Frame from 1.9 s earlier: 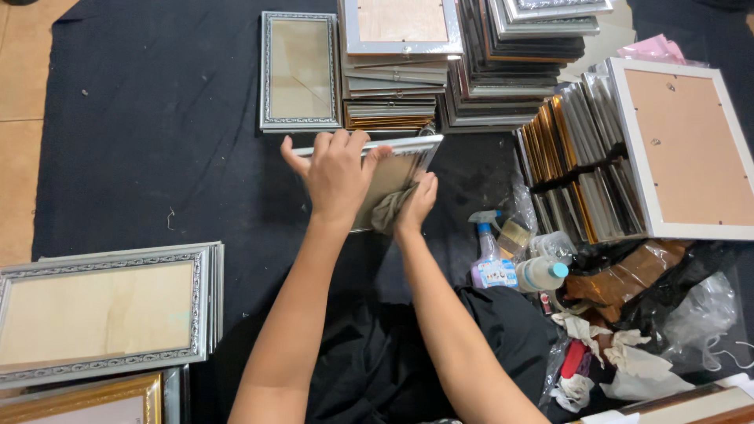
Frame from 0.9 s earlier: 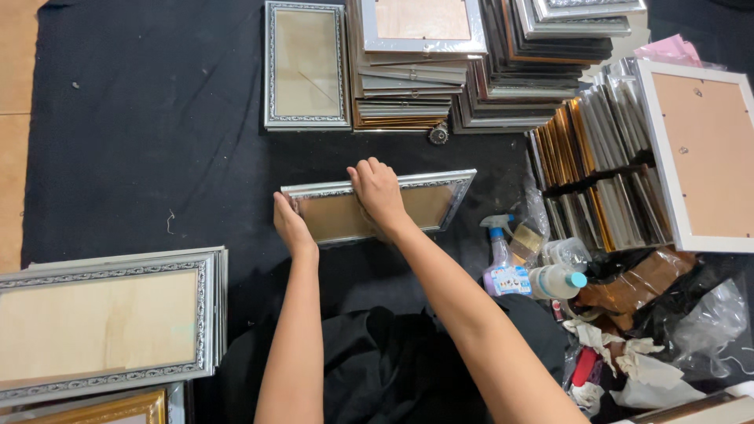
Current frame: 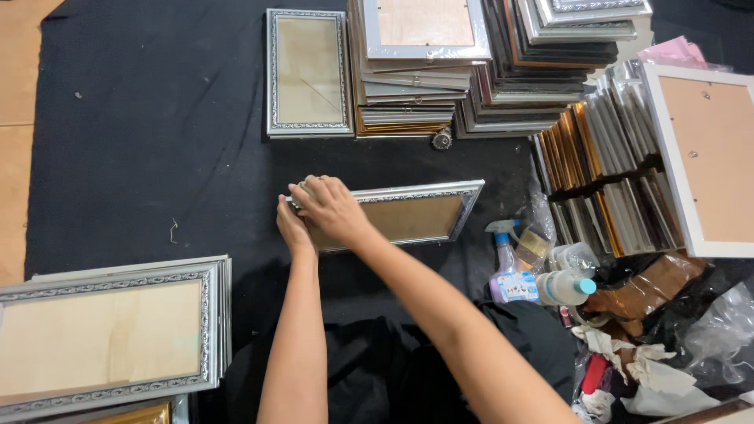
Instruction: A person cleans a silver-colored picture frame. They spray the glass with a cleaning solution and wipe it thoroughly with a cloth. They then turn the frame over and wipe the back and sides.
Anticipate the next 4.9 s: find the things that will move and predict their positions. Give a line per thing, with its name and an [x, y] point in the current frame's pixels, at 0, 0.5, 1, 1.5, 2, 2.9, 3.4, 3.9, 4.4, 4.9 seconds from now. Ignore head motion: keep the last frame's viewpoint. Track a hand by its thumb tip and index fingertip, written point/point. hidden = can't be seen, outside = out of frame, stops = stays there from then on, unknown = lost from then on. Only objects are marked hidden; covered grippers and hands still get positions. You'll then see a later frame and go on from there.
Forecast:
silver ornate picture frame: [383, 216] [378, 216] [376, 216] [384, 216] [371, 218] [395, 236] stops
gray-beige cleaning cloth: [303, 196] [370, 184] [408, 185] [295, 194] [476, 188] [371, 144] [368, 144] [357, 146] [373, 145] [426, 175]
left hand: [283, 195]/[301, 194] [283, 197]/[294, 193] [284, 198]/[294, 194] [286, 194]/[299, 195] [277, 196]/[289, 195] [332, 293]/[344, 291] [367, 206]/[358, 203] stops
right hand: [294, 212]/[288, 186] [365, 200]/[359, 186] [415, 195]/[415, 183] [289, 209]/[278, 193] [465, 202]/[481, 185] [357, 155]/[363, 142] [354, 144]/[364, 138] [359, 146]/[356, 132] [367, 155]/[364, 145] [425, 184]/[434, 173]

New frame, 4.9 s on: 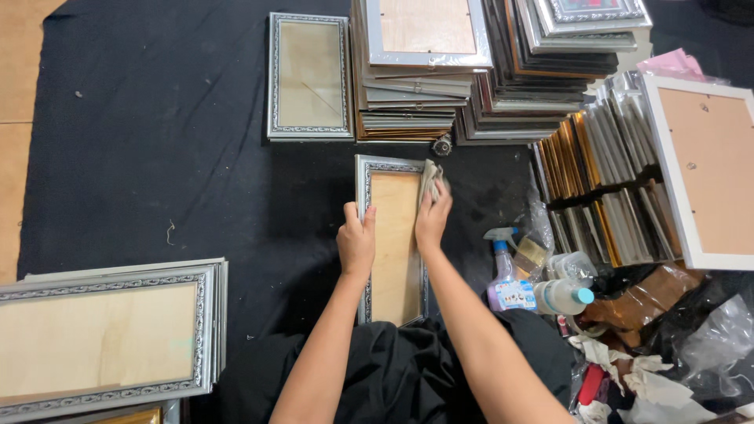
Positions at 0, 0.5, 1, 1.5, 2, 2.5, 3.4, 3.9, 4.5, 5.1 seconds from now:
silver ornate picture frame: [394, 240] [396, 241] [450, 179] [378, 223] [385, 219] [378, 220] [370, 230] [371, 221] stops
gray-beige cleaning cloth: [430, 183] [433, 159] [487, 151] [453, 165] [444, 201] [475, 208] [426, 217] [452, 201] [384, 201] [425, 196]
left hand: [372, 208]/[362, 212] [377, 209]/[366, 213] [447, 186]/[431, 179] [434, 225]/[435, 212] [439, 209]/[449, 189] [483, 227]/[473, 214] [412, 234]/[417, 226] [435, 187]/[439, 197] [405, 225]/[407, 219] [449, 220]/[450, 209]
right hand: [429, 191]/[438, 181] [438, 159]/[447, 151] [492, 148]/[499, 143] [465, 169]/[473, 167] [503, 201]/[493, 187] [490, 203]/[471, 211] [486, 206]/[476, 212] [493, 202]/[476, 201] [482, 200]/[470, 208] [475, 199]/[467, 208]

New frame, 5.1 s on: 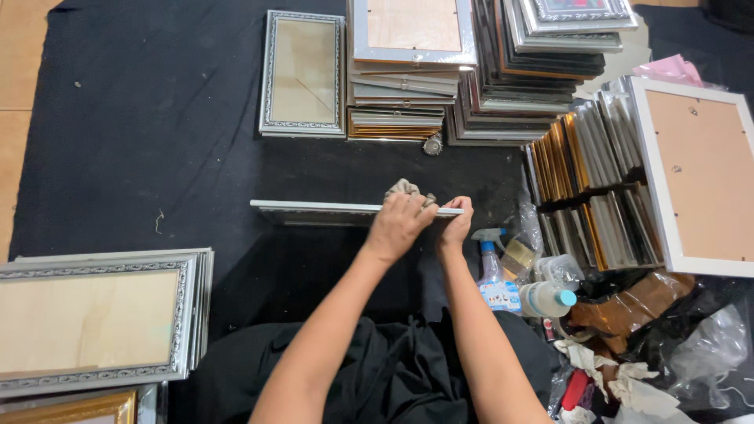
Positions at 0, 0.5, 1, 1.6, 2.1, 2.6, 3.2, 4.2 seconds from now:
silver ornate picture frame: [358, 213] [357, 209] [364, 213] [370, 206] [385, 207] stops
gray-beige cleaning cloth: [408, 193] [264, 198] [270, 209] [212, 193] [290, 201] [287, 206] [296, 208] [301, 228]
left hand: [431, 217]/[432, 207] [277, 204]/[256, 197] [261, 211]/[260, 204] [189, 197]/[184, 195] [282, 203]/[286, 198] [286, 222]/[287, 207] [301, 224]/[289, 211] [293, 228]/[290, 226]
right hand: [463, 199]/[455, 207] [465, 193]/[457, 199] [330, 213]/[344, 203] [337, 207]/[347, 197] [309, 204]/[317, 201] [307, 203]/[321, 202] [307, 205]/[321, 205] [315, 208]/[321, 203]

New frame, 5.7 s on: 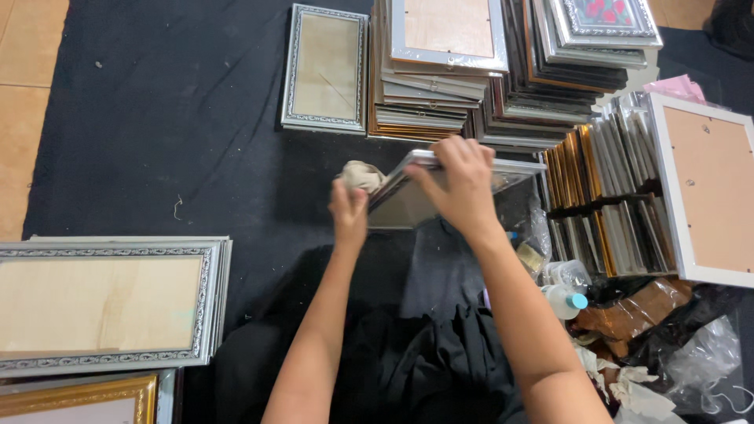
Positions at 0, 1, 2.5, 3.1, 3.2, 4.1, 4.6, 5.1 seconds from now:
silver ornate picture frame: [442, 188] [394, 206] [390, 215] [390, 217] [389, 218] [394, 210] [389, 205] [397, 200]
gray-beige cleaning cloth: [360, 178] [313, 183] [463, 199] [433, 206] [451, 208] [385, 200] [323, 191] [374, 185]
left hand: [358, 189]/[336, 180] [299, 178]/[283, 183] [451, 201]/[451, 193] [428, 208]/[425, 200] [447, 207]/[444, 201] [369, 201]/[369, 188] [307, 193]/[309, 177] [355, 193]/[361, 178]
right hand: [407, 175]/[432, 159] [495, 197]/[481, 191] [493, 200]/[475, 188] [498, 208]/[476, 203] [497, 209]/[478, 202] [497, 208]/[479, 200] [496, 204]/[487, 192] [495, 201]/[487, 189]

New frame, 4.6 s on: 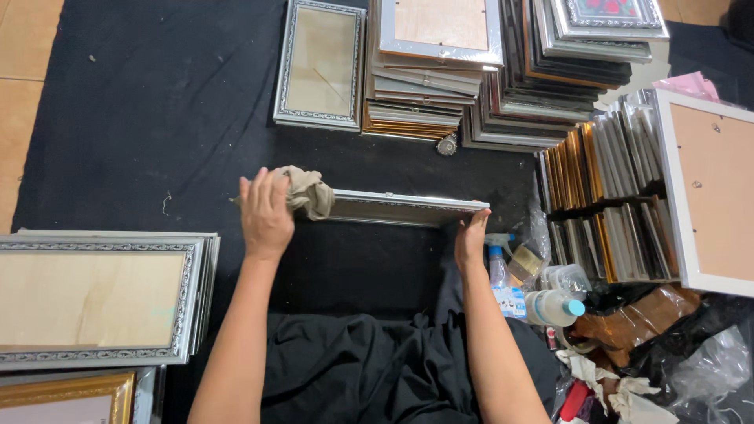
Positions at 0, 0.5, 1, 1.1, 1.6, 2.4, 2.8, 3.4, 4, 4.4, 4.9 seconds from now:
gray-beige cleaning cloth: [305, 192] [359, 186] [439, 200] [473, 202] [390, 193] [430, 198] [310, 184] [457, 200] [438, 199] [482, 204] [471, 192]
left hand: [288, 194]/[290, 177] [339, 194]/[345, 180] [432, 204]/[437, 185] [469, 207]/[476, 190] [367, 198]/[376, 180] [420, 199]/[431, 187] [292, 186]/[302, 167] [456, 199]/[467, 187] [411, 206]/[417, 191] [473, 195]/[473, 194] [456, 185]/[461, 174]
right hand: [489, 208]/[481, 196] [487, 205]/[480, 192] [487, 206]/[472, 188] [487, 201]/[468, 184] [487, 201]/[474, 185] [487, 202]/[472, 186] [488, 203]/[475, 186] [487, 200]/[471, 181] [483, 204]/[470, 186] [481, 207]/[469, 191] [478, 204]/[468, 185]

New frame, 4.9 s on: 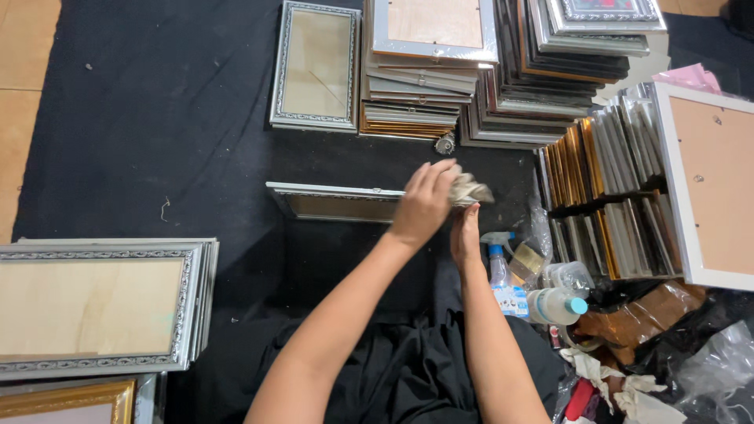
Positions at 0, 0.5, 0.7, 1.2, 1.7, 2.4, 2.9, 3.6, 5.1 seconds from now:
silver ornate picture frame: [372, 204] [370, 204] [370, 203] [367, 205] [373, 205] [373, 204] [368, 207] [391, 194] [377, 217]
gray-beige cleaning cloth: [468, 190] [423, 190] [420, 187] [492, 199] [323, 191] [287, 183] [266, 187] [298, 200] [360, 195]
left hand: [453, 183]/[457, 172] [432, 198]/[427, 188] [420, 214]/[440, 181] [485, 216]/[499, 191] [312, 195]/[320, 191] [291, 201]/[286, 185] [271, 185]/[257, 184] [301, 202]/[291, 198] [283, 193]/[267, 194]
right hand: [477, 201]/[467, 182] [476, 203]/[468, 185] [476, 203]/[469, 184] [476, 204]/[468, 186] [475, 204]/[468, 187] [478, 198]/[469, 190] [325, 205]/[333, 191] [362, 186]/[370, 179] [356, 194]/[359, 179]

